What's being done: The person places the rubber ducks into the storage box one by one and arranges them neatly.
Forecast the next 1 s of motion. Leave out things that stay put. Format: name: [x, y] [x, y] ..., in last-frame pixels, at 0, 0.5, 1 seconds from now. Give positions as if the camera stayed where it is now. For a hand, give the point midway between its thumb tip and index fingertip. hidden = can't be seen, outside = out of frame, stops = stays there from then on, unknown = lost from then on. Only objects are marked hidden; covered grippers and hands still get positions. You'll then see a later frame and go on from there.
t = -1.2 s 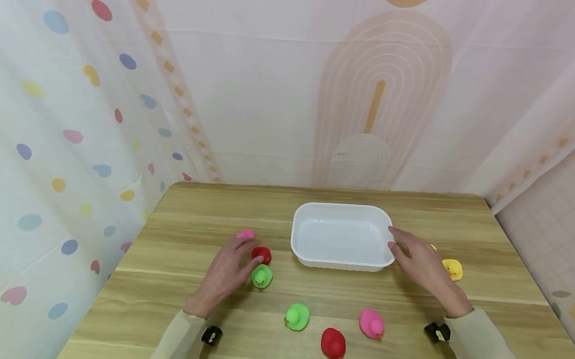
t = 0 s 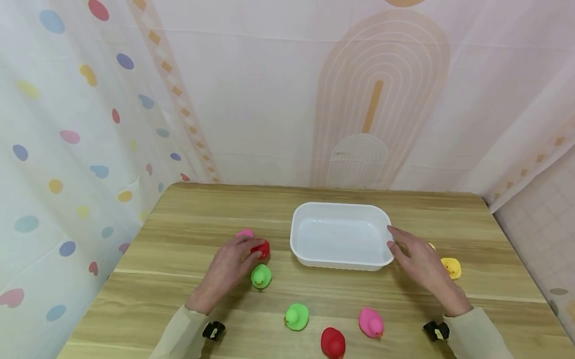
red rubber duck: [261, 249] [272, 243] [291, 235]
left hand: [250, 248] [261, 242] [280, 234]

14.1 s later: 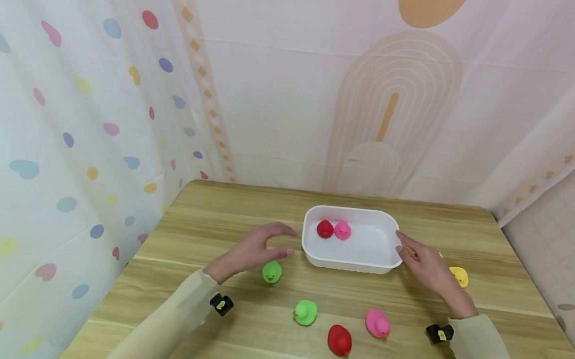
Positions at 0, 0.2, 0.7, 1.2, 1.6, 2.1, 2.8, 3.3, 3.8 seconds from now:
green rubber duck: [271, 272] [271, 272] [271, 272] [272, 272] [272, 273] [276, 269] [287, 260] [298, 255] [314, 251]
left hand: [282, 242] [279, 248] [269, 264] [264, 271] [262, 273] [265, 266] [275, 254] [286, 248] [301, 245]

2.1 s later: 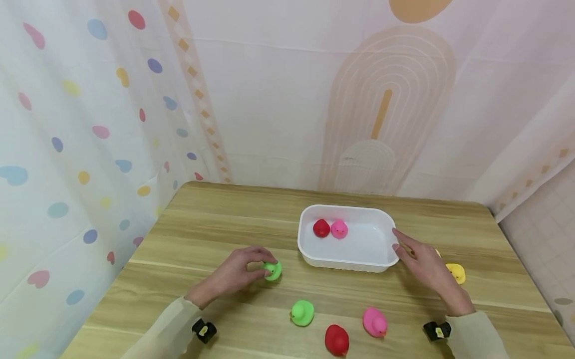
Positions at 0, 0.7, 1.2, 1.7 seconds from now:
green rubber duck: [272, 270] [282, 261] [294, 257] [309, 252]
left hand: [261, 268] [270, 256] [282, 249] [297, 246]

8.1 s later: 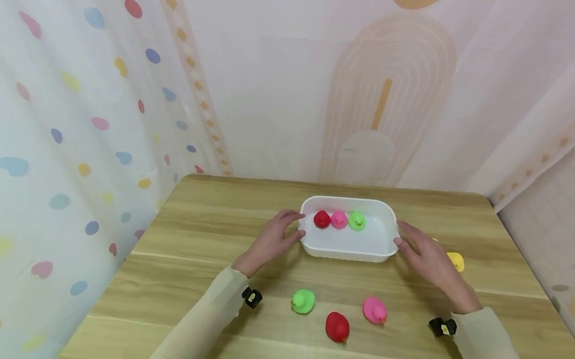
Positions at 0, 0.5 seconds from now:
right hand: [382, 229] [380, 248]

